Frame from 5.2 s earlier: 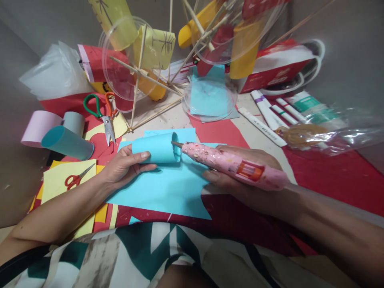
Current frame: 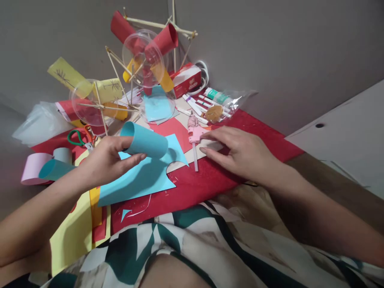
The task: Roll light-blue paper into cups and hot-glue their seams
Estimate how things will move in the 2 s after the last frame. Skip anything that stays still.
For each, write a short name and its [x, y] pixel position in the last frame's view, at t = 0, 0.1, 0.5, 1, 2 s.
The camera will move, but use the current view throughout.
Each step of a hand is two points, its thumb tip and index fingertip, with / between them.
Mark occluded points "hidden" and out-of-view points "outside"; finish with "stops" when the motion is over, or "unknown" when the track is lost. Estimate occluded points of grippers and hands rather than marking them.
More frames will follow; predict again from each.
light-blue paper tube: [145, 142] [151, 139] [161, 135] [164, 134] [168, 134]
left hand: [146, 159]/[149, 156] [154, 154]/[153, 154] [158, 148]/[153, 151] [162, 147]/[158, 150] [164, 147]/[163, 149]
right hand: [204, 148]/[203, 139] [207, 151]/[205, 148] [208, 155]/[210, 163] stops

